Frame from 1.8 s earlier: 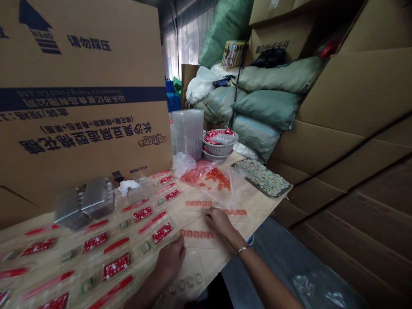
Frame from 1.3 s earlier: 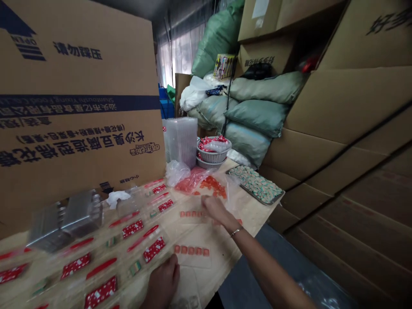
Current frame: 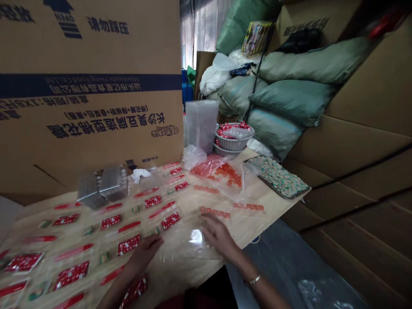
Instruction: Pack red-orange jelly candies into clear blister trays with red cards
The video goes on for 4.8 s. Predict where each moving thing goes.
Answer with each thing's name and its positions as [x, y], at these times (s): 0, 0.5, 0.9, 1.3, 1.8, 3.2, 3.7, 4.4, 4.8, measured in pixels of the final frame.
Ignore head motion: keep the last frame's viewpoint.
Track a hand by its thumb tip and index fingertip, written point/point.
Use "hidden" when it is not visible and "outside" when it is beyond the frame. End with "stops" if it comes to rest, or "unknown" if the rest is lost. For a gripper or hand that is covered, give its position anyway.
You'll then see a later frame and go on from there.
clear blister tray: [198, 238] [207, 246] [207, 246] [207, 246] [207, 246] [207, 246] [207, 246] [197, 243] [196, 241]
handful of red-orange jelly candies: hidden [222, 173] [223, 173] [164, 246] [154, 255] [166, 271] [154, 253] stops
left hand: [165, 240]/[163, 248] [144, 252]/[145, 253] [139, 248]/[142, 252] [164, 236]/[174, 240] [153, 242]/[163, 240] [167, 251]/[171, 249] [181, 269]/[180, 265] [184, 257]/[190, 252] [184, 258]/[190, 250]
right hand: [205, 221]/[201, 216] [217, 177]/[219, 175] [218, 176]/[219, 179] [152, 247]/[147, 245] [151, 261]/[145, 258] [186, 259]/[191, 259] [183, 262]/[186, 265] [194, 238]/[189, 236] [195, 238]/[192, 239]

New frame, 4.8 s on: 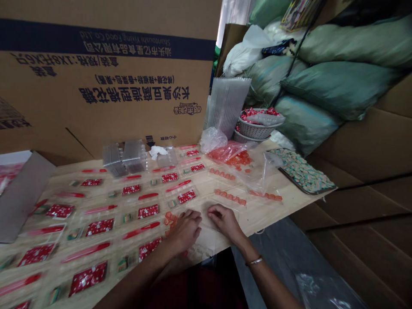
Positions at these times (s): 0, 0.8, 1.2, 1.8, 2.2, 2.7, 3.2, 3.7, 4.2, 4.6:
clear blister tray: [210, 217] [207, 228] [218, 220] [216, 221] [217, 221] stops
handful of red-orange jelly candies: [171, 221] [175, 230] [172, 221] [172, 221] [178, 232] [173, 222] stops
left hand: [199, 229]/[204, 223] [170, 219]/[176, 221] [193, 234]/[197, 231] [203, 235]/[207, 232] [170, 224]/[176, 226] [199, 233]/[195, 233] [209, 230]/[212, 230] [186, 244]/[191, 244] [204, 254]/[202, 255] [211, 236]/[217, 238]
right hand: [210, 214]/[208, 215] [206, 218]/[199, 214] [195, 236]/[190, 231] [209, 214]/[207, 219] [211, 220]/[206, 213] [204, 237]/[198, 232] [222, 226]/[217, 224] [220, 227]/[215, 222] [204, 252]/[204, 252] [231, 224]/[229, 225]

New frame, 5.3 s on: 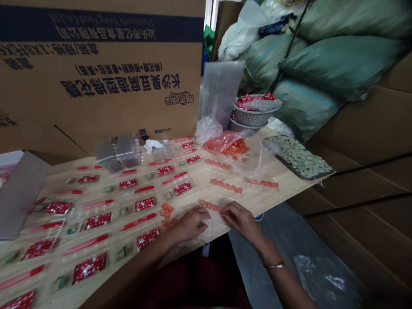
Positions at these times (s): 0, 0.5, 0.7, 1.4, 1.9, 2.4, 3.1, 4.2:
left hand: [204, 225]/[213, 222] [205, 226]/[213, 224] [194, 217]/[200, 213] [188, 223]/[188, 223] [206, 226]/[211, 224] [175, 214]/[180, 211] [173, 222]/[177, 221] [192, 221]/[192, 216]
right hand: [224, 212]/[222, 213] [223, 212]/[222, 214] [223, 213]/[219, 212] [189, 220]/[190, 221] [231, 215]/[229, 219] [228, 217]/[225, 217] [176, 219]/[176, 220] [191, 221]/[194, 218]

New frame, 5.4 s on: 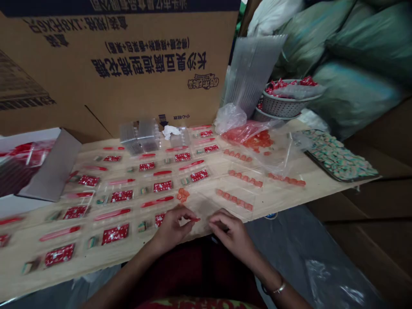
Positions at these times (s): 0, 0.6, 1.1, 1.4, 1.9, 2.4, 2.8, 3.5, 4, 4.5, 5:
left hand: [192, 221]/[195, 222] [205, 227]/[206, 225] [207, 225]/[204, 220] [207, 229]/[207, 224] [211, 219]/[204, 219] [198, 228]/[202, 233] [183, 213]/[187, 214] [206, 228]/[202, 214] [200, 232]/[205, 211] [202, 220]/[200, 213] [193, 227]/[197, 229]
right hand: [212, 223]/[209, 227] [208, 228]/[202, 226] [206, 226]/[206, 228] [209, 228]/[206, 229] [209, 221]/[210, 218] [218, 225]/[215, 225] [214, 228]/[212, 230] [203, 223]/[204, 222] [203, 222]/[205, 224] [203, 222]/[202, 218] [206, 222]/[202, 227]

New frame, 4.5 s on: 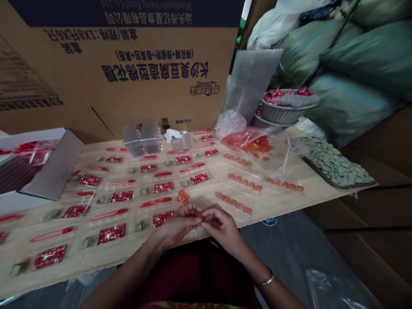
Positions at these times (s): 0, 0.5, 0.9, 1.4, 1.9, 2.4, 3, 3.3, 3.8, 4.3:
left hand: [202, 220]/[200, 214] [192, 229]/[197, 230] [182, 203]/[187, 205] [195, 212]/[192, 211] [184, 223]/[192, 224] [174, 196]/[180, 200] [189, 201]/[186, 197] [181, 222]/[187, 217] [179, 198]/[182, 197] [189, 193]/[187, 189]
right hand: [203, 222]/[202, 218] [206, 223]/[202, 229] [206, 226]/[204, 224] [196, 211]/[195, 210] [198, 218]/[196, 223] [198, 213]/[196, 216] [193, 206]/[190, 202] [196, 214]/[194, 214] [190, 206]/[188, 204] [190, 200]/[190, 197]

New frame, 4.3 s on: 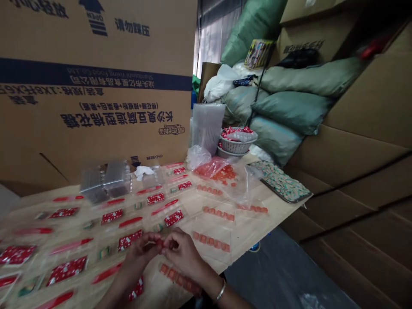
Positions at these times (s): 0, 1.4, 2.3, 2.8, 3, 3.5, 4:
clear blister tray: [211, 243] [209, 241] [214, 246] [214, 246] [214, 246] [214, 246] [214, 251]
clear blister tray: [178, 279] [179, 274] [192, 283] outside [135, 277] [145, 283] [145, 281]
left hand: [162, 245]/[161, 239] [160, 293]/[176, 280] outside outside [100, 301]/[96, 288] [115, 302]/[127, 282] [168, 237]/[177, 233]
right hand: [164, 253]/[164, 250] [213, 226]/[210, 232] [220, 303]/[206, 296] outside [153, 269]/[154, 245] [162, 259]/[154, 257] [231, 272]/[220, 258]

